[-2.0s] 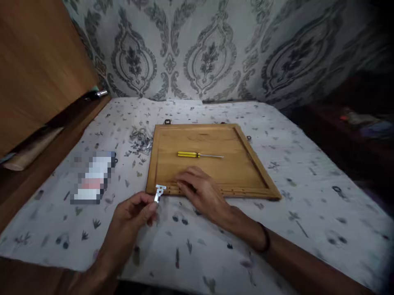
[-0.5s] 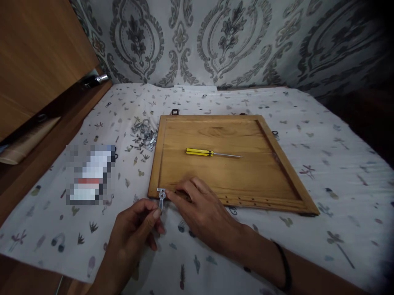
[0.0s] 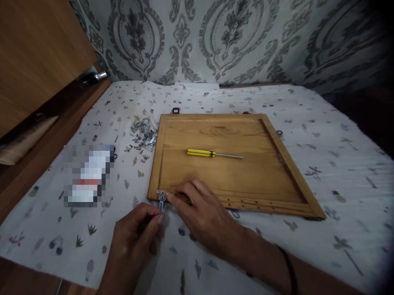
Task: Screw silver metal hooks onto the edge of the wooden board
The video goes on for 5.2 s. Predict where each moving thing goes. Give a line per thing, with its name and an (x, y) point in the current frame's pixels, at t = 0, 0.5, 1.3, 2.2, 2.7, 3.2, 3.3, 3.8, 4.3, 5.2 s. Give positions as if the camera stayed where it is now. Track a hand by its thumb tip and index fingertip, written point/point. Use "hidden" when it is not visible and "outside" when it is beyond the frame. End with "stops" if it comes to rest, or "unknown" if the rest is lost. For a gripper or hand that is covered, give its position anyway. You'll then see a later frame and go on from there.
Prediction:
yellow and black screwdriver: (212, 154) (212, 154) (212, 154) (212, 154) (212, 154) (212, 154) (212, 154) (212, 154) (212, 154) (188, 161)
right hand: (176, 205)/(166, 195) (177, 205)/(165, 195) (148, 158)/(145, 161) (162, 183)/(159, 185) (159, 189)/(155, 192) (160, 191)/(154, 195) (160, 191)/(155, 194) (160, 195)/(156, 201) (171, 186)/(165, 178) (182, 156)/(179, 145)

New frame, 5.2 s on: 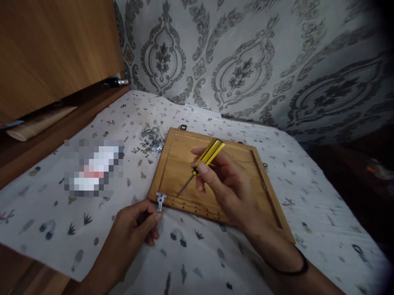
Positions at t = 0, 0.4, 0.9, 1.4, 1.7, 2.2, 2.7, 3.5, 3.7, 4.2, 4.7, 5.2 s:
yellow and black screwdriver: (196, 170) (180, 175) (177, 179) (176, 178) (174, 180) (170, 181) (169, 179) (166, 179) stops
right hand: (196, 164)/(192, 155) (180, 174)/(178, 174) (178, 176)/(179, 182) (165, 179)/(183, 181) (176, 175)/(169, 153) (167, 175)/(178, 177) (181, 164)/(168, 147) (180, 159)/(161, 149) (179, 160)/(165, 152) (173, 163)/(169, 159) (178, 160)/(164, 154) (168, 167)/(168, 161)

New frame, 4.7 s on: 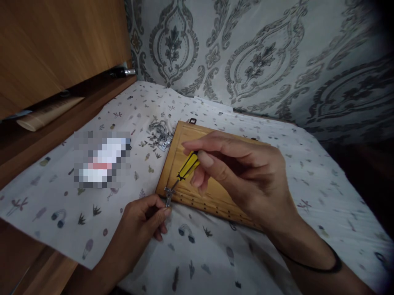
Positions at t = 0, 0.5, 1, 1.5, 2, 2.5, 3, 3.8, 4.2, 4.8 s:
right hand: (195, 155)/(180, 148) (184, 162)/(184, 156) (189, 161)/(182, 153) (184, 168)/(179, 157) (179, 171)/(184, 159) (182, 168)/(174, 155) (177, 175)/(178, 156) (183, 170)/(170, 155) (174, 173)/(185, 161) (178, 170)/(177, 162)

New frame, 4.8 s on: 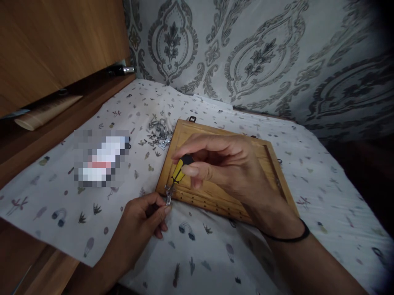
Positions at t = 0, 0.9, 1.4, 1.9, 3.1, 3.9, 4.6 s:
yellow and black screwdriver: (176, 177) (176, 176) (176, 176) (176, 178) (177, 177) (180, 178) (182, 186)
right hand: (178, 168)/(176, 159) (175, 168)/(179, 161) (177, 170)/(173, 160) (177, 172)/(165, 160) (171, 182)/(184, 167) (179, 172)/(171, 165) (172, 182)/(174, 170)

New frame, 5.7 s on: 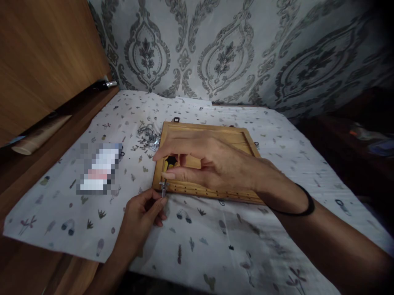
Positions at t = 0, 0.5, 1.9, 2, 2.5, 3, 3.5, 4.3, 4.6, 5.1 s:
right hand: (162, 175)/(156, 165) (162, 162)/(162, 160) (165, 158)/(158, 159) (165, 160)/(164, 160) (171, 163)/(158, 157) (163, 163)/(167, 163) (168, 163)/(164, 161) (166, 160)/(163, 159) (161, 163)/(172, 160) (163, 161)/(162, 159)

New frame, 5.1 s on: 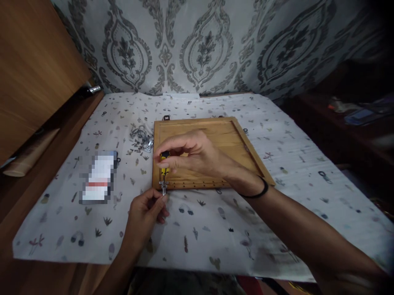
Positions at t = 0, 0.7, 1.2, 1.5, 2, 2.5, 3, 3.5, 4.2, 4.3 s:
right hand: (156, 166)/(156, 163) (156, 168)/(152, 162) (159, 171)/(151, 165) (151, 172)/(154, 165) (161, 167)/(153, 162) (154, 167)/(151, 160) (153, 169)/(158, 160) (157, 164)/(151, 161) stops

